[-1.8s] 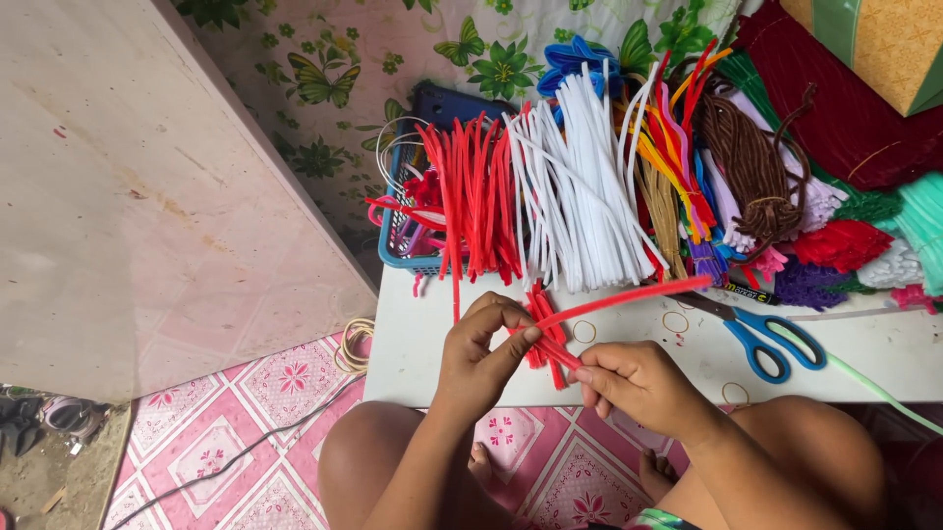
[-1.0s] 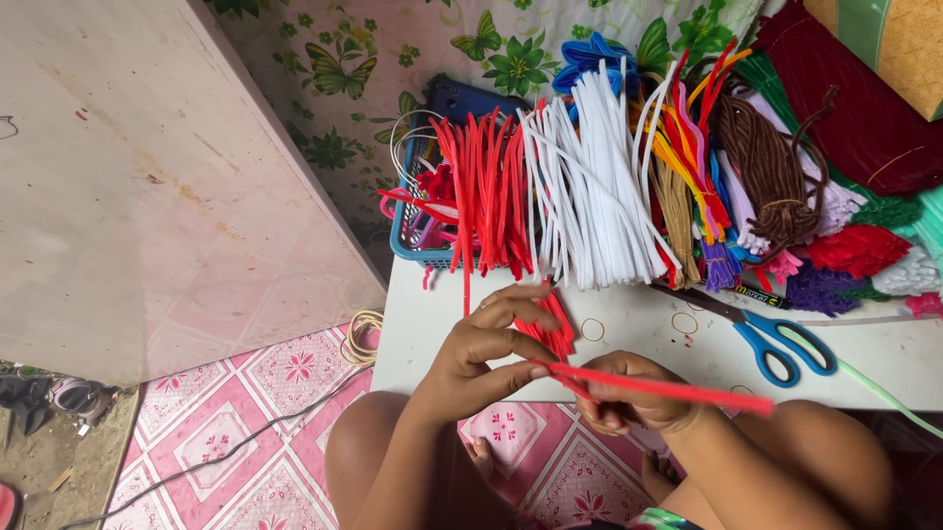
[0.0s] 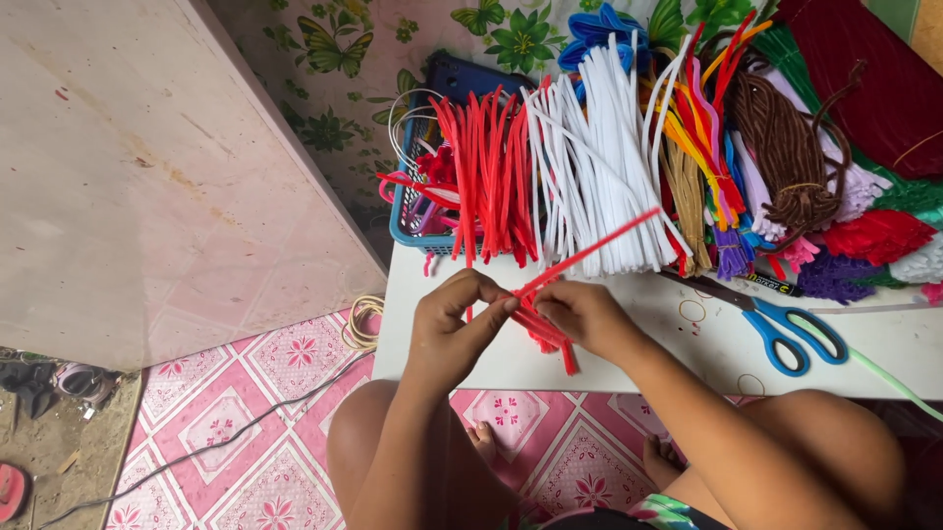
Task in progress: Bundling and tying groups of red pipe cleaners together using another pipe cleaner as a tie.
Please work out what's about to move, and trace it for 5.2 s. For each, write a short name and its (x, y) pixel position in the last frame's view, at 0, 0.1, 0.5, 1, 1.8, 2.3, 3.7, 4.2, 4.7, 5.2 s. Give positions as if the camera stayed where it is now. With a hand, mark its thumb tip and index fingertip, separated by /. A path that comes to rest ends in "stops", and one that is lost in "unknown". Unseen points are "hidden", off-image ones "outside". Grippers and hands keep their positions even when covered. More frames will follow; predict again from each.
long red pipe cleaner with short pieces tied on: (530, 296) (524, 299) (538, 315) (585, 331) (607, 358) (602, 338) (602, 334) (604, 332) (599, 347) (602, 357)
short red pipe cleaner piece: hidden hidden hidden (571, 294) (637, 289) (610, 348) (613, 369) (614, 365) hidden hidden
left hand: (513, 300)/(506, 310) (510, 304)/(503, 312) (524, 324)/(519, 326) (574, 333)/(571, 331) (598, 360)/(595, 361) (584, 331)/(581, 325) (588, 338)/(580, 344) (587, 336)/(580, 345) (582, 338)/(574, 347) (588, 351)/(584, 352)
right hand: (540, 305)/(530, 305) (534, 315)/(539, 327) (558, 305)/(555, 305) (575, 312)/(578, 319) (650, 261)/(638, 260) (592, 313)/(584, 302) (603, 330)/(592, 333) (605, 328)/(595, 336) (605, 335)/(600, 336) (609, 352)/(609, 350)

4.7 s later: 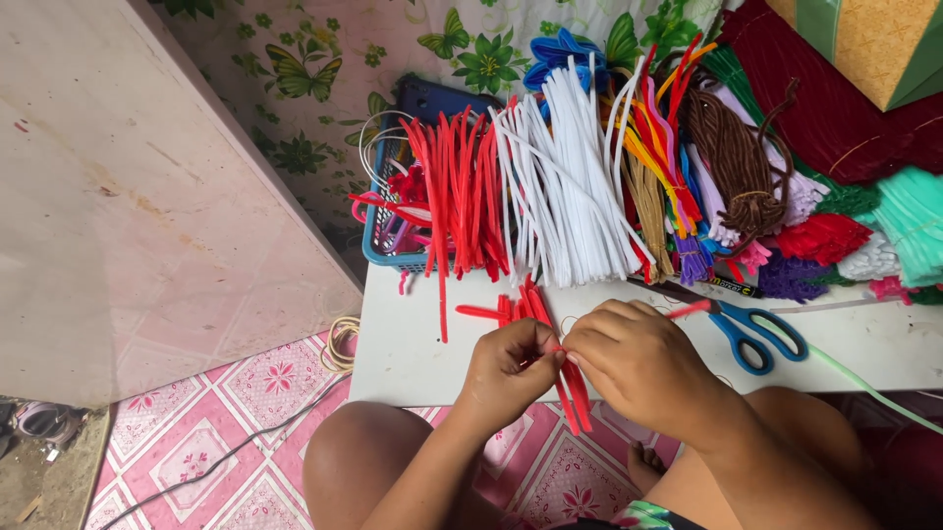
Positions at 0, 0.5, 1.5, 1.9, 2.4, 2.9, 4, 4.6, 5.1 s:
long red pipe cleaner with short pieces tied on: (572, 362) (575, 371) (574, 376) (561, 333) (557, 353) (550, 330) (550, 327) (543, 321) (543, 336)
left hand: (556, 353)/(548, 363) (562, 366)/(558, 367) (572, 373)/(569, 367) (552, 356)/(547, 353) (549, 350)/(545, 354) (533, 333)/(529, 336) (531, 333)/(528, 340) (525, 323)/(523, 329) (539, 339)/(538, 344)
right hand: (577, 350)/(571, 351) (581, 367)/(581, 365) (590, 364)/(580, 365) (569, 344)/(571, 349) (566, 340)/(562, 346) (583, 363)/(568, 356) (567, 354)/(538, 353) (541, 361)/(537, 376) (542, 372)/(555, 403)

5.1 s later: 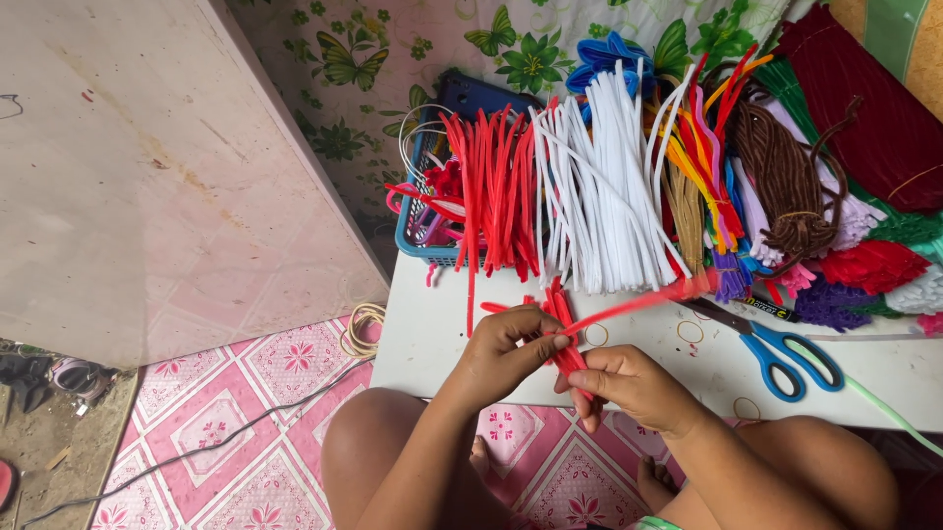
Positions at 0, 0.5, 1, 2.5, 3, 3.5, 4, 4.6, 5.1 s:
long red pipe cleaner with short pieces tied on: (570, 337) (574, 338) (577, 336) (590, 359) (580, 375) (589, 377) (589, 370) (585, 369) (580, 376)
left hand: (566, 339)/(565, 345) (568, 345)/(563, 346) (563, 336)/(566, 347) (495, 310)/(507, 294) (575, 373)/(591, 358) (574, 380)/(570, 380) (576, 368)/(574, 370) stops
right hand: (566, 373)/(575, 405) (577, 371)/(573, 394) (598, 379)/(601, 352) (635, 348)/(620, 358) (600, 360)/(592, 365) (620, 392)/(606, 367) (608, 362)/(596, 364) (602, 367)/(595, 368) (604, 366)/(588, 379)

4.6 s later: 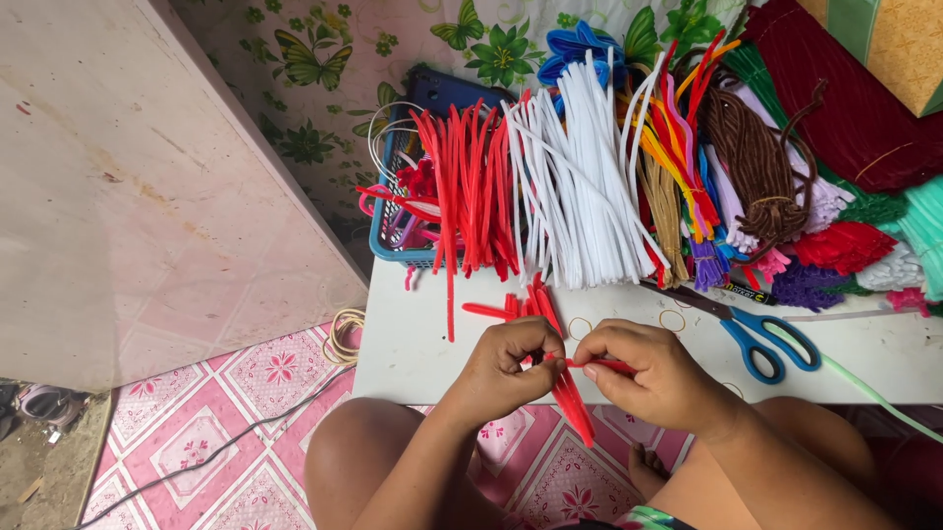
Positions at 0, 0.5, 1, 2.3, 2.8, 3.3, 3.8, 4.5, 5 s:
long red pipe cleaner with short pieces tied on: (569, 368) (564, 375) (571, 376) (562, 353) (554, 343) (557, 329) (524, 288) (528, 294) (530, 295)
left hand: (561, 365)/(560, 368) (555, 367)/(554, 370) (562, 376)/(561, 375) (550, 369)/(551, 371) (551, 358)/(552, 352) (540, 340)/(543, 348) (515, 300)/(514, 295) (527, 299)/(527, 299) (531, 300)/(528, 308)
right hand: (586, 365)/(578, 366) (587, 364)/(572, 378) (589, 373)/(583, 371) (570, 348)/(577, 355) (565, 339)/(572, 347) (566, 358)/(541, 321) (358, 495)/(313, 451) (550, 285)/(544, 284) (559, 298)/(546, 289)

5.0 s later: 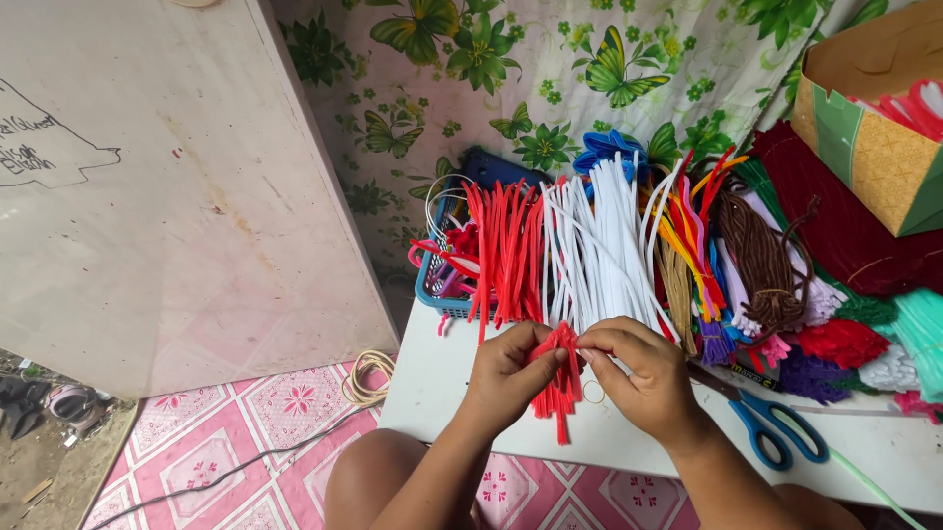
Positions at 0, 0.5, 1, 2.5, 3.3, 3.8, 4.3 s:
long red pipe cleaner with short pieces tied on: (563, 346) (595, 402) (571, 376) (532, 372) (514, 394) (587, 413) (594, 409)
short red pipe cleaner piece: hidden hidden hidden hidden hidden (577, 365) (596, 376)
left hand: (563, 351)/(560, 358) (586, 407)/(582, 402) (558, 371)/(557, 368) (520, 371)/(520, 376) (508, 388)/(505, 392) (576, 409)/(582, 412) (582, 405)/(588, 405)
right hand: (588, 351)/(578, 342) (602, 386)/(575, 385) (578, 369)/(579, 370) (542, 318)/(532, 318) (543, 396)/(551, 399) (580, 379)/(589, 389) (594, 371)/(583, 362)

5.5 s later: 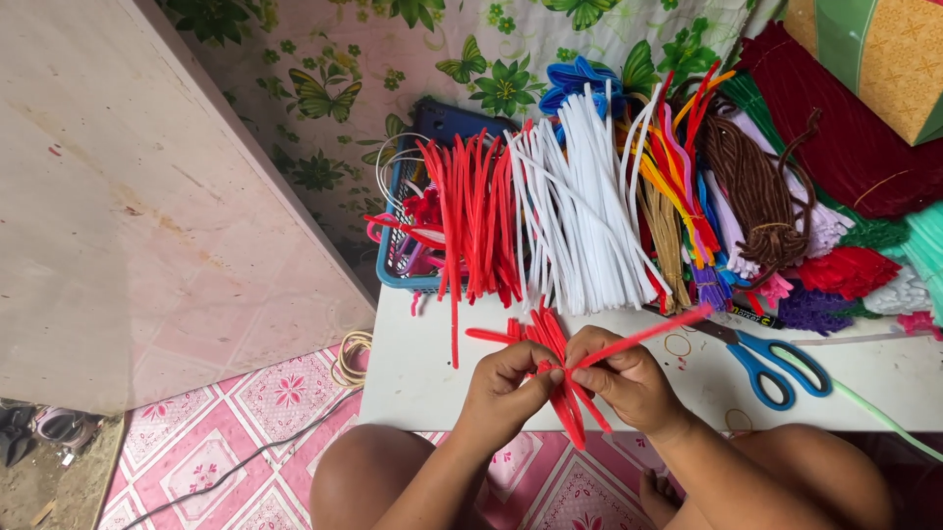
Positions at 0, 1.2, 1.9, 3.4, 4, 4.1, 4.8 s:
right hand: (576, 369)/(570, 371) (581, 374)/(592, 379) (577, 386)/(573, 379) (560, 385)/(558, 388) (561, 384)/(538, 363) (563, 383)/(544, 372) (554, 395)/(540, 397)

